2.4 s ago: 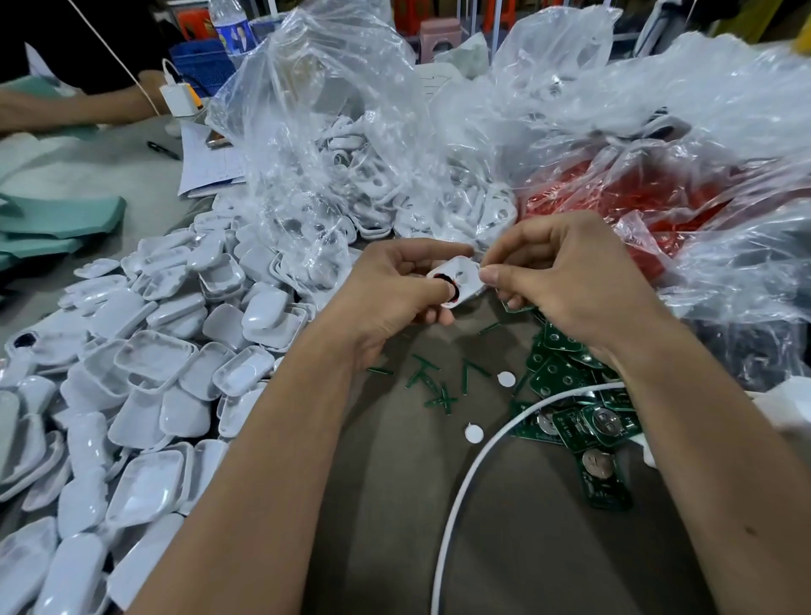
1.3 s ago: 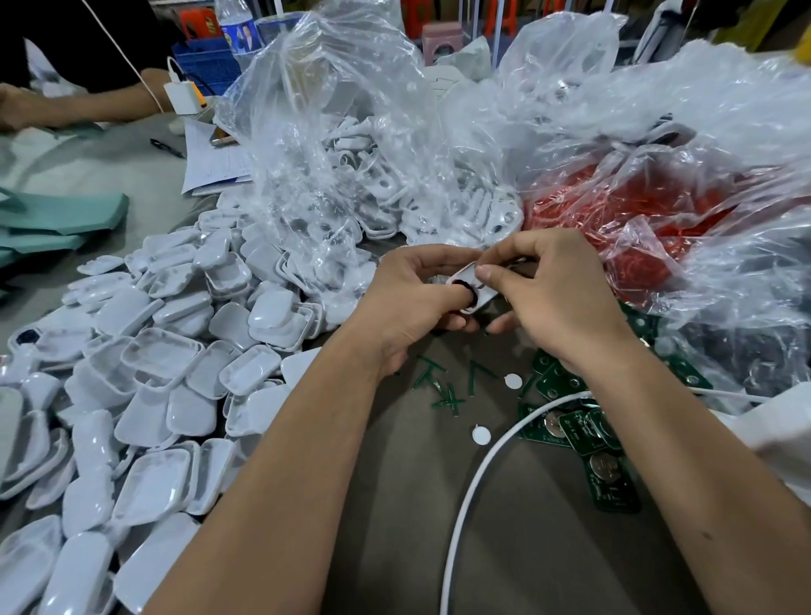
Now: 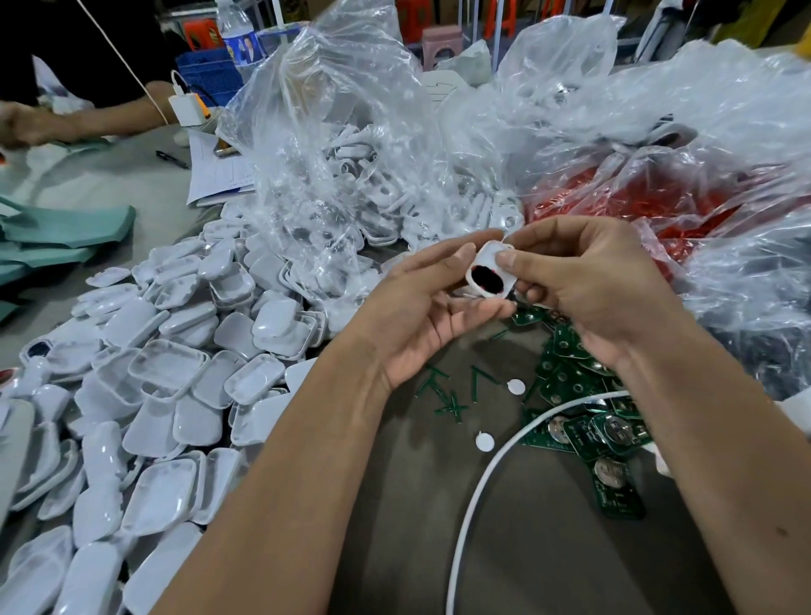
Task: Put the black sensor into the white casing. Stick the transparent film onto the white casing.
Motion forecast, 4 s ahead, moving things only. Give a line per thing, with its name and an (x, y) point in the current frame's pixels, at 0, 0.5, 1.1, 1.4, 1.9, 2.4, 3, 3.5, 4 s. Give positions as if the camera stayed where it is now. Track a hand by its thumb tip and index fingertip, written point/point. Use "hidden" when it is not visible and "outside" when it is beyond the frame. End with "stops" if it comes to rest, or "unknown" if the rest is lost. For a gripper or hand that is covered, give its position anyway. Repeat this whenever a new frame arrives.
white plastic casing: (492, 270) (504, 260) (460, 234) (450, 231) (415, 212) (393, 212) (409, 216) (434, 223) (440, 228)
black oval sensor: (487, 279) (501, 271) (462, 240) (452, 235) (418, 215) (416, 216) (413, 217) (438, 225) (446, 229)
transparent film piece: hidden (542, 297) (542, 297) (533, 284) (521, 266) (489, 323) stops
left hand: (475, 255)/(500, 241) (489, 253)/(514, 230) (448, 230)/(462, 213) (438, 227)/(453, 214) (411, 210)/(425, 215) (388, 206)/(400, 207) (402, 211)/(422, 207) (424, 219)/(441, 216) (437, 229)/(449, 213)
right hand: (497, 258)/(507, 250) (500, 248)/(524, 230) (537, 241)/(538, 248) (505, 273)/(528, 275) (516, 251)/(517, 250) (544, 143)/(541, 136) (520, 176)/(525, 159) (536, 162)/(545, 145) (554, 150)/(556, 145)

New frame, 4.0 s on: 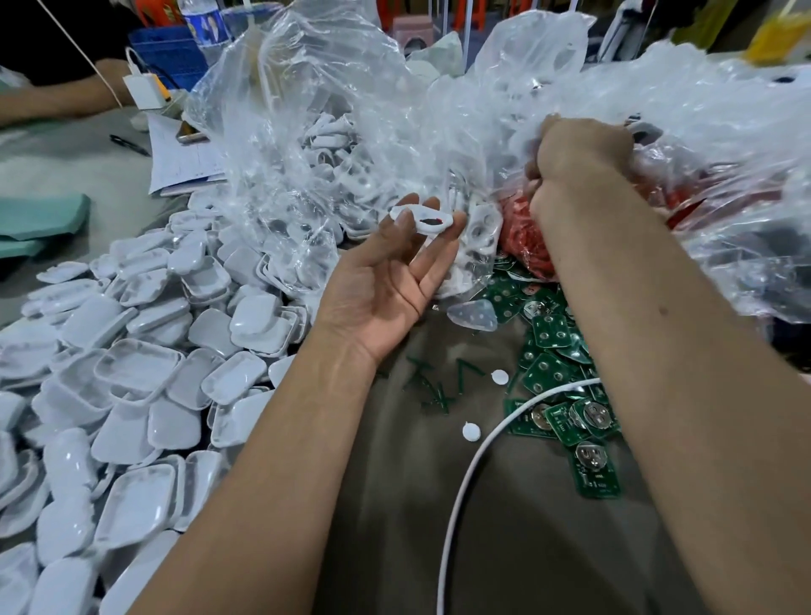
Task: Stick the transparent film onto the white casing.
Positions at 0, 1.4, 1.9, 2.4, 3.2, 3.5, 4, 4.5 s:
white plastic casing: (424, 221) (435, 240) (442, 243) (455, 247) (459, 246) (461, 245) (466, 243) (457, 239)
black oval sensor: (431, 222) (447, 246) (453, 246) (465, 251) hidden hidden (475, 247) (470, 248)
transparent film piece: hidden (470, 217) (512, 214) (482, 219) (460, 246) (463, 245) (467, 243) (458, 239)
left hand: (422, 222)/(433, 206) (437, 266)/(429, 213) (441, 271)/(434, 220) (461, 275)/(448, 225) (473, 280)/(456, 232) (474, 281)/(459, 233) (469, 277)/(459, 228) (465, 258)/(459, 214)
right hand: (533, 145)/(535, 140) (469, 237)/(495, 212) (511, 210)/(500, 183) (492, 217)/(492, 197) (467, 235)/(484, 235) (468, 232)/(482, 235) (504, 208)/(507, 210) (476, 235)/(476, 233)

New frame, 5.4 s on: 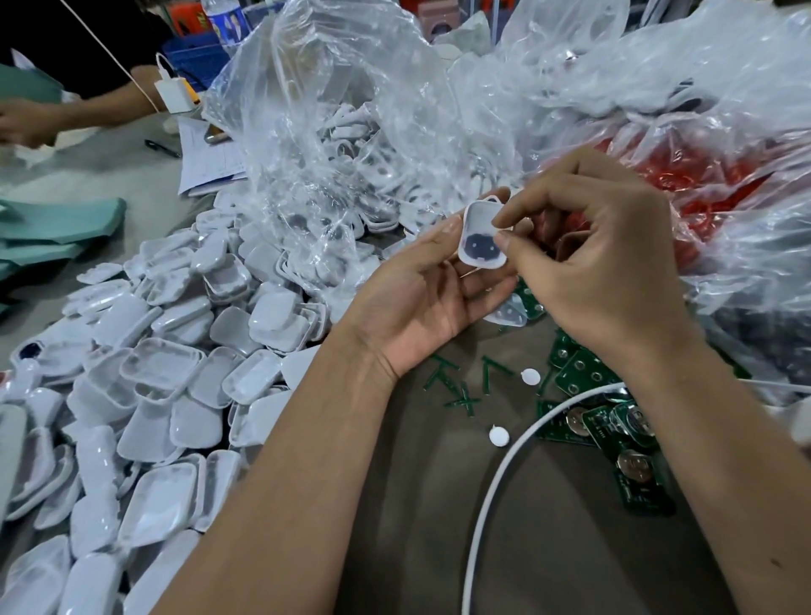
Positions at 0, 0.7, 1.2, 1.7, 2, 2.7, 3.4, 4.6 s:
white plastic casing: (483, 235) (486, 235) (482, 228) (463, 214) (459, 217) (472, 222) (489, 229) (506, 258)
transparent film piece: (483, 236) (486, 236) (482, 228) (463, 212) (459, 213) (472, 220) (489, 228) (506, 253)
green circuit board: hidden hidden hidden (529, 287) (524, 277) (513, 241) (500, 198) (442, 231)
left hand: (471, 227)/(506, 207) (468, 232)/(498, 219) (465, 223)/(488, 217) (446, 215)/(476, 202) (451, 227)/(462, 207) (462, 245)/(461, 208) (477, 255)/(478, 213) (439, 230)/(431, 236)
right hand: (502, 233)/(505, 227) (513, 220)/(502, 222) (530, 219)/(493, 220) (516, 287)/(516, 274) (519, 278)/(531, 263) (540, 198)/(537, 238) (485, 244)/(511, 180) (500, 269)/(521, 225)

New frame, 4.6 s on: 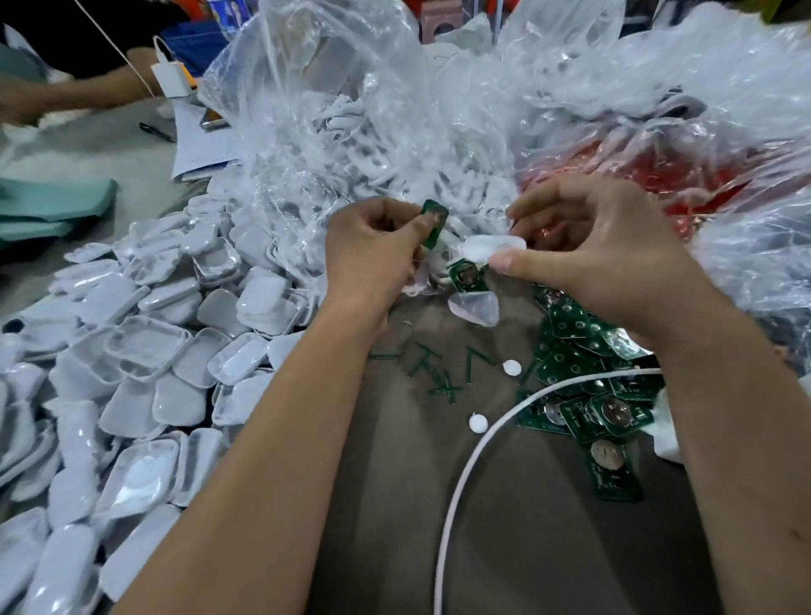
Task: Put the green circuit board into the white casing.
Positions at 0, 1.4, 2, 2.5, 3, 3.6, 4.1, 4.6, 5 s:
white plastic casing: (493, 250) (461, 336) (461, 336) (461, 336) (461, 336) (464, 304) (475, 254) (469, 243) (473, 246)
black oval sensor: hidden (472, 334) (472, 334) (472, 334) (472, 334) (472, 304) hidden hidden hidden
transparent film piece: (493, 245) (462, 335) (462, 335) (462, 335) (462, 335) (465, 302) (475, 251) hidden hidden
green circuit board: (433, 223) (467, 247) (462, 233) (401, 185) (502, 216) (506, 226) (503, 223) (486, 235) (480, 238)
left hand: (431, 222)/(422, 227) (481, 264)/(458, 255) (478, 247)/(453, 235) (395, 179)/(390, 180) (477, 286)/(442, 266) (462, 333)/(457, 298) (479, 271)/(472, 249) (481, 267)/(471, 231) (485, 265)/(474, 230)
right hand: (487, 260)/(509, 219) (489, 239)/(501, 262) (489, 217)/(496, 248) (431, 264)/(431, 258) (515, 211)/(516, 223) (517, 217)/(518, 204) (513, 212)/(523, 208) (501, 215)/(503, 208) (496, 214)/(500, 207)

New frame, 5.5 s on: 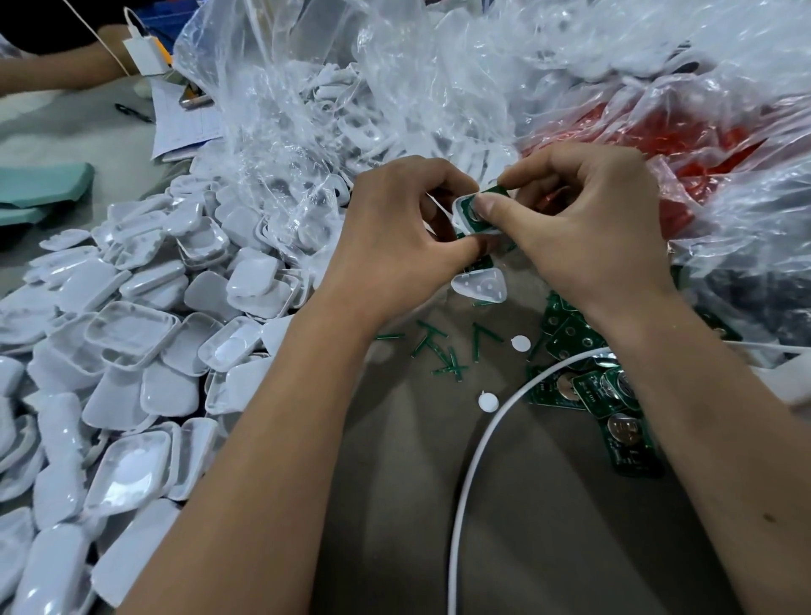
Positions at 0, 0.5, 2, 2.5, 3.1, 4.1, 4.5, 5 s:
white plastic casing: (471, 217) (467, 218) (445, 153) (442, 225) (447, 228) (457, 224) stops
green circuit board: (483, 209) (477, 216) (445, 146) (443, 223) (447, 227) (459, 225) stops
left hand: (490, 238)/(477, 206) (490, 241)/(476, 209) (418, 146)/(468, 145) (417, 213)/(459, 215) (430, 217)/(458, 214) (442, 212)/(467, 216) stops
right hand: (478, 190)/(499, 184) (479, 205)/(485, 200) (493, 129)/(522, 109) (460, 187)/(455, 180) (453, 214)/(457, 208) (458, 220)/(468, 201) stops

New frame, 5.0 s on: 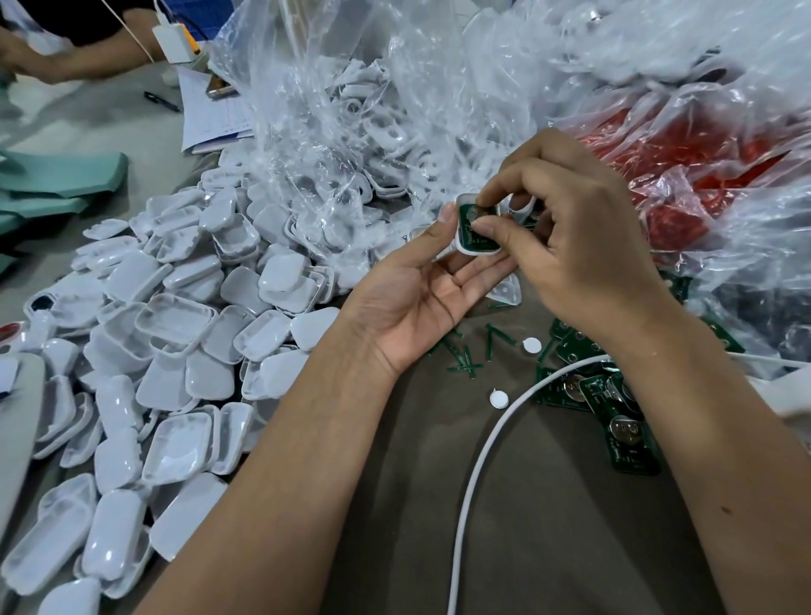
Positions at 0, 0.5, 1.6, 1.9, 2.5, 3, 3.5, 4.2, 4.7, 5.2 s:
green circuit board: (478, 227) (479, 228) (485, 217) (482, 222) (479, 223) (479, 220) stops
right hand: (480, 223)/(489, 208) (482, 215)/(491, 208) (490, 208)/(500, 191) (483, 215)/(496, 198) (479, 217)/(494, 203) (477, 216)/(495, 200) (473, 209)/(495, 196) (481, 203)/(500, 192) (479, 197)/(503, 190) (473, 208)/(490, 194)

